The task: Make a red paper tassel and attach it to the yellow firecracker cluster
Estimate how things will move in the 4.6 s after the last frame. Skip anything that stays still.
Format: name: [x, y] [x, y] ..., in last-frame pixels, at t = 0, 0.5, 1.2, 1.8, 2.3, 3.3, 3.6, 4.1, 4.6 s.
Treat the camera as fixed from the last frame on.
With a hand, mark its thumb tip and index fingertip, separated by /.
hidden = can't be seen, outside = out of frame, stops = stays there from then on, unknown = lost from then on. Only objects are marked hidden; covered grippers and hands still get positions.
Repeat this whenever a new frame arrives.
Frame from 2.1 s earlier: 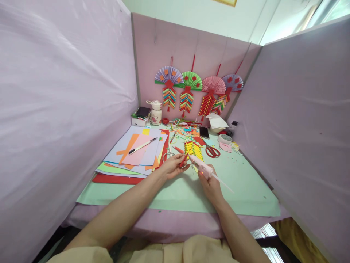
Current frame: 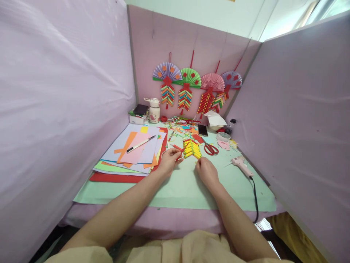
left hand: [183, 152]/[180, 153] [183, 154]/[180, 151] [185, 155]/[183, 153] [186, 156]/[184, 154] [185, 156]/[187, 157] [187, 156]/[191, 156] [186, 157]/[187, 157] [186, 156]/[186, 156] [184, 155]/[187, 154]
right hand: [199, 163]/[198, 165] [190, 157]/[193, 155] [189, 154]/[189, 158] stops

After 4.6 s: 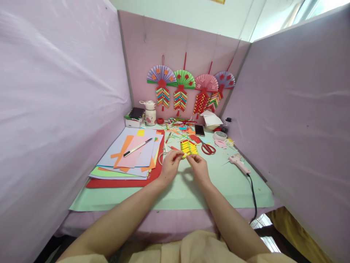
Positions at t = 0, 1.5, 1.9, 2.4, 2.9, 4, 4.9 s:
red paper tassel: [180, 156] [183, 159] [183, 160] [184, 157] [184, 159] [185, 163] [183, 164]
pale yellow paper strip: [185, 156] hidden hidden [187, 157] [189, 156] [191, 156] [193, 156]
left hand: [181, 156]/[184, 155] [185, 158]/[183, 156] [186, 157]/[184, 156] [187, 158]/[184, 156] [186, 157]/[183, 156] [188, 159]/[188, 160] [184, 159]/[185, 160]
right hand: [187, 156]/[188, 159] [190, 157]/[189, 159] [190, 157]/[190, 159] [188, 157]/[189, 160] [187, 158]/[188, 161] [191, 158]/[191, 160] [194, 155]/[194, 155]

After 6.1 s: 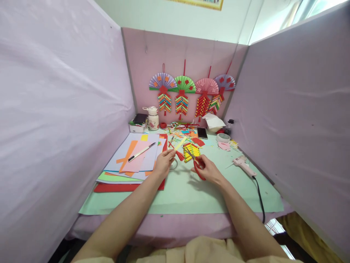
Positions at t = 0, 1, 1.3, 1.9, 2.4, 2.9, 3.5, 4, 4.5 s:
red paper tassel: [179, 155] [182, 158] [181, 157] [182, 161] [184, 164] [185, 165] [183, 165] stops
red-handled scissors: [197, 162] [193, 167] [196, 164] [207, 153] [214, 158] stops
left hand: [177, 150]/[175, 151] [181, 154]/[179, 155] [179, 153]/[177, 154] [181, 154]/[180, 156] [185, 160]/[185, 160] [186, 160]/[186, 160] [185, 159]/[184, 160] [186, 159]/[184, 159] [184, 157]/[183, 153]
right hand: [192, 169]/[197, 163] [190, 169]/[195, 168] [191, 166]/[199, 167] [204, 154]/[205, 153] [186, 159]/[187, 160] [190, 156]/[189, 158] [197, 152]/[195, 152] [219, 142]/[218, 141] [185, 157]/[182, 156]

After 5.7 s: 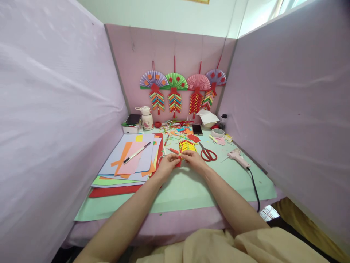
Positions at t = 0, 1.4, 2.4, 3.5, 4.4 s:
red paper tassel: [179, 162] [179, 167] [175, 161] [180, 158] [195, 148]
yellow paper firecracker cluster: [187, 147] [188, 150] [196, 162] stops
left hand: [183, 159]/[180, 158] [183, 161]/[180, 161] [178, 156]/[175, 156] [183, 157]/[183, 157] [195, 150]/[197, 151]
right hand: [180, 155]/[179, 155] [191, 155]/[196, 149] [185, 197]/[179, 200] [231, 158]/[238, 157] [235, 160]/[234, 163]

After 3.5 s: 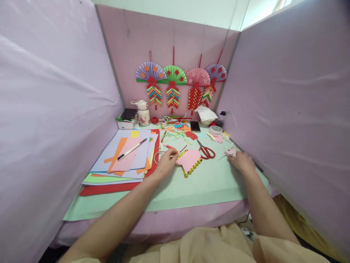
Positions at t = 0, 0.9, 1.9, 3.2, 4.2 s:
pink hot glue gun: [233, 153] [238, 154] [195, 159] [202, 147] [232, 160]
red paper tassel: [177, 155] [192, 145] [177, 152] [177, 152] [180, 157]
left hand: [179, 154]/[179, 154] [193, 147]/[195, 148] [176, 154]/[179, 154] [175, 154]/[178, 154] [177, 157]/[180, 157]
right hand: [228, 156]/[235, 154] [232, 157]/[231, 161] [195, 159]/[201, 169] [200, 148]/[207, 157] [226, 158]/[232, 152]

